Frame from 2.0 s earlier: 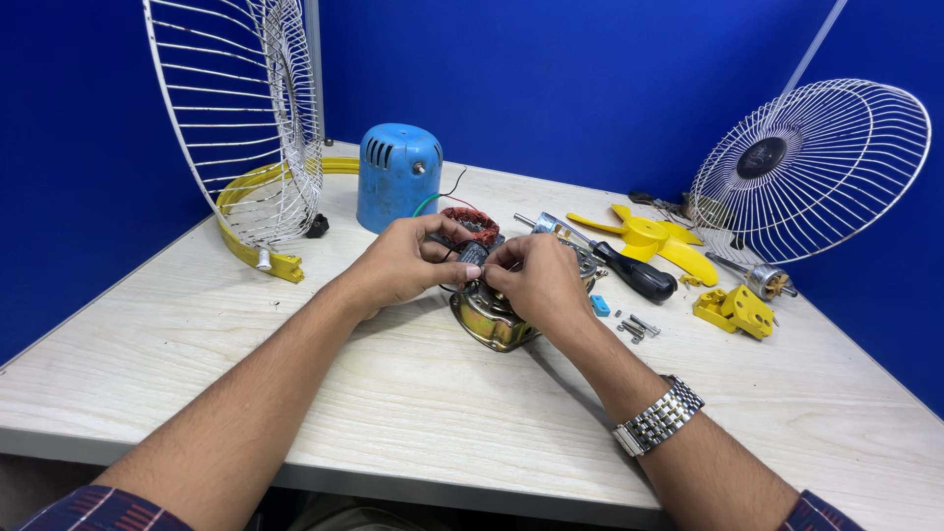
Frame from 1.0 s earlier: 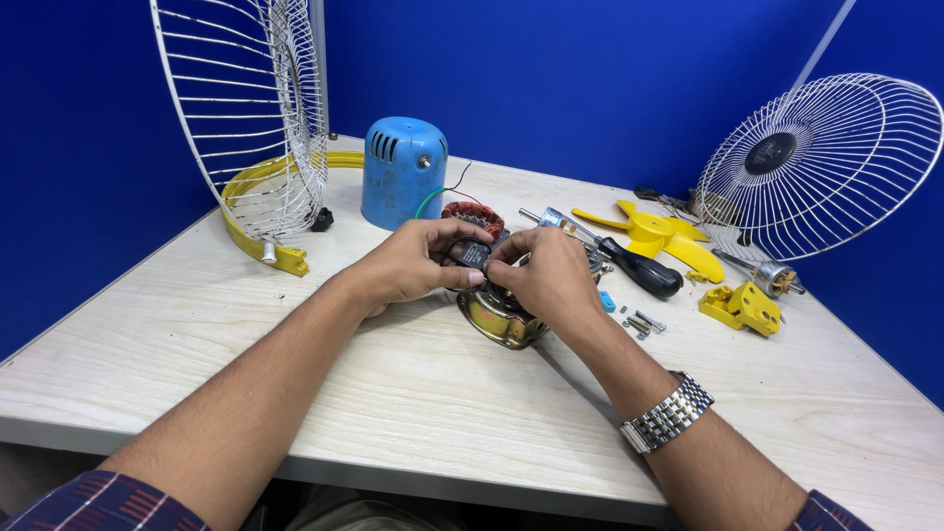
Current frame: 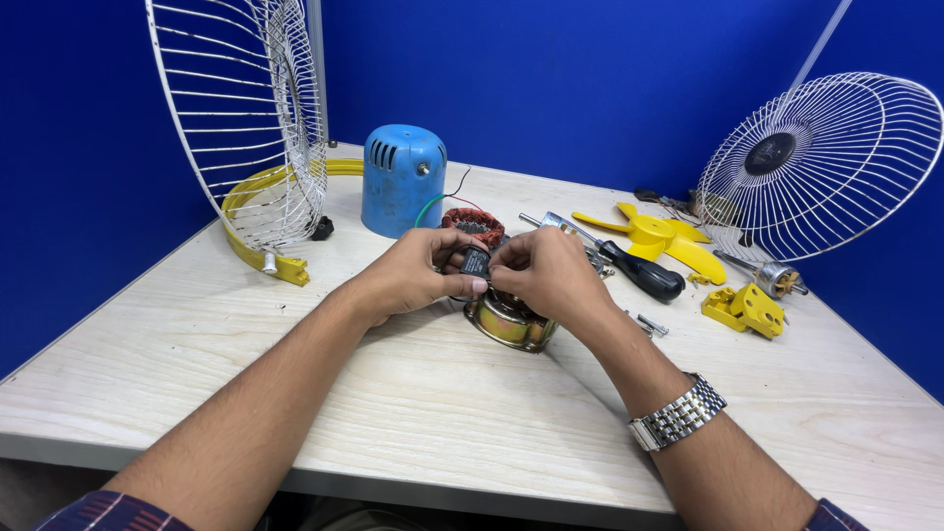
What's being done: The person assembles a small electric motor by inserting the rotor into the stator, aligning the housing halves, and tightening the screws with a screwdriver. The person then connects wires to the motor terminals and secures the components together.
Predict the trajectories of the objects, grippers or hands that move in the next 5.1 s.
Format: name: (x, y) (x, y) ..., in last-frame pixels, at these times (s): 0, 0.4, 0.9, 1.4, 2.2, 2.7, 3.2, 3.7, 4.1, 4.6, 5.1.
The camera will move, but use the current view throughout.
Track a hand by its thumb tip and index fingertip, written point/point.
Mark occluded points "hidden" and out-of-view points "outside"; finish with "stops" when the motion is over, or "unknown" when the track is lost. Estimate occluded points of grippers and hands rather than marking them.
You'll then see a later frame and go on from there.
black capacitor: (476, 263) (478, 261) (472, 253) (431, 249) (424, 250) hidden hidden hidden hidden (423, 271) (409, 297)
copper-wound stator: (472, 226) (472, 226) (472, 226) (472, 226) (472, 226) (472, 226) (472, 226) (472, 226) (479, 232) (478, 172) (426, 208)
brass motor housing half with bearing: (512, 317) (512, 317) (512, 317) (512, 317) (512, 317) (533, 285) (555, 290) (544, 319) stops
left hand: (484, 290)/(483, 257) (486, 292)/(489, 256) (481, 277)/(484, 244) (441, 274)/(455, 249) (442, 272)/(446, 274) (444, 263)/(420, 277) (441, 246)/(427, 261) (441, 247)/(430, 260) (499, 266)/(456, 198) (491, 197)/(445, 177) (400, 168)/(443, 205)
right hand: (498, 276)/(497, 269) (496, 276)/(500, 270) (506, 254)/(506, 254) (616, 303)/(620, 296) (603, 291)/(608, 286) (522, 294)/(537, 257) (585, 243)/(543, 269) (559, 278)/(541, 296) (560, 293)/(562, 295) (587, 269)/(591, 275) (576, 257)/(588, 239)

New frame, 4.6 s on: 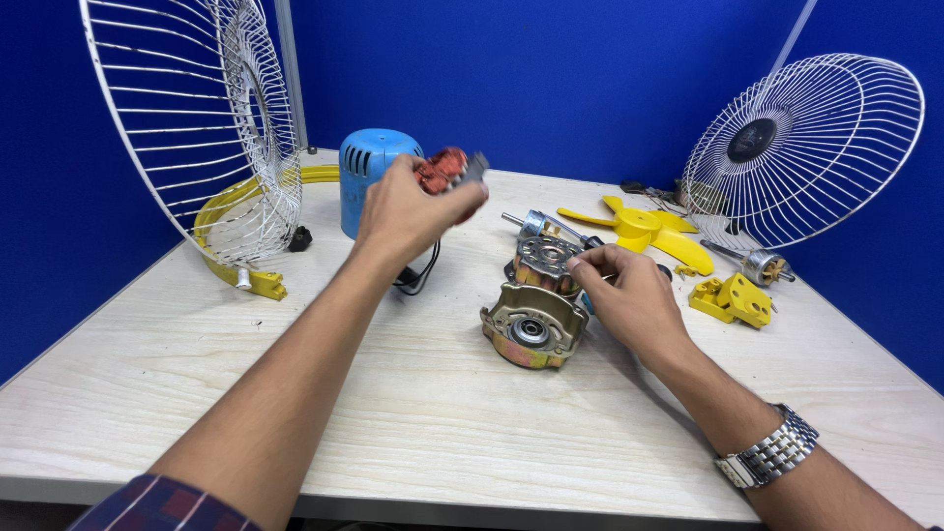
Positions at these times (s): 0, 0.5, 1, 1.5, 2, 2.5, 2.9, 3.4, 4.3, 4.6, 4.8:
black capacitor: (407, 276) (390, 304) (384, 314) (382, 314) (382, 317) (386, 321) (392, 320) (379, 318) stops
copper-wound stator: (448, 177) (395, 217) (405, 238) (404, 236) (408, 241) (405, 241) (405, 253) stops
perforated brass motor housing half: (547, 264) (549, 262) (553, 237) (618, 205) (576, 230) (549, 252) (548, 261) stops
left hand: (473, 199)/(427, 179) (379, 173)/(425, 208) (414, 208)/(424, 232) (411, 214)/(407, 235) (419, 232)/(406, 235) (426, 244)/(398, 223) (422, 248)/(391, 234) (433, 256)/(384, 231) (419, 244)/(379, 235) (424, 234)/(363, 211) (365, 178)/(355, 197)
right hand: (573, 268)/(579, 273) (563, 255)/(575, 236) (536, 255)/(569, 226) (659, 182)/(578, 194) (562, 221)/(593, 215) (524, 275)/(554, 242) (531, 289)/(556, 241) (542, 292)/(560, 234) (548, 288)/(567, 222) (622, 208)/(620, 208) (651, 193)/(635, 212)

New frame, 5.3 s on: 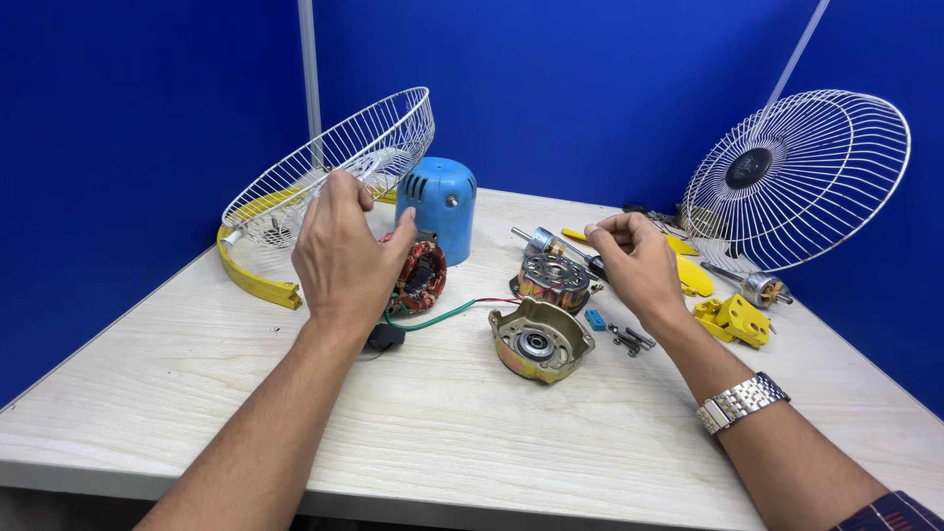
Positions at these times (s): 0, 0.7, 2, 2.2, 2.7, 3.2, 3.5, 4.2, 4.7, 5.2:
copper-wound stator: (413, 274) (413, 274) (405, 273) (409, 263) (415, 270) (425, 279) (431, 283) (412, 287) (424, 277) (430, 278)
white wire fan guard: (332, 167) (354, 199) (372, 198) stops
left hand: (408, 212)/(368, 207) (373, 241)/(354, 241) (409, 284)/(376, 270) (411, 279)/(377, 269) (412, 292)/(374, 273) (433, 288)/(385, 277) (445, 301)/(393, 278) (416, 315)/(369, 288) (445, 317)/(393, 254) (460, 330)/(435, 259)
right hand: (591, 229)/(599, 235) (576, 255)/(585, 246) (609, 254)/(607, 253) (604, 267)/(602, 264) (608, 279)/(609, 275) (590, 295)/(592, 295) (572, 324)/(567, 305) (575, 321)/(569, 330) (582, 327)/(576, 312) (523, 393)/(521, 311)

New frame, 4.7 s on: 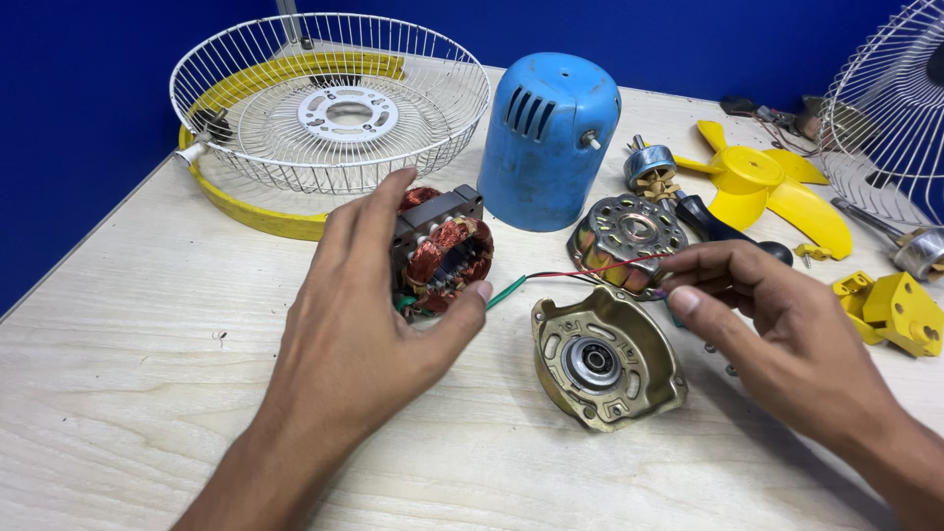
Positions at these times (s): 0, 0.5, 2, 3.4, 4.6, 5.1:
copper-wound stator: (440, 251) (449, 248) (434, 228) (384, 212) stops
perforated brass motor housing half: (628, 243) (628, 243) (638, 231) (609, 239) stops
left hand: (475, 293)/(393, 182) (497, 308)/(461, 193) (472, 275)/(397, 246) (420, 259)/(345, 238) (414, 261)/(343, 241) (411, 266)/(343, 246)
right hand: (684, 305)/(670, 271) (589, 419)/(590, 276) (646, 283)/(672, 203) (730, 373)/(742, 300) (702, 340)/(680, 275) (701, 355)/(696, 286)

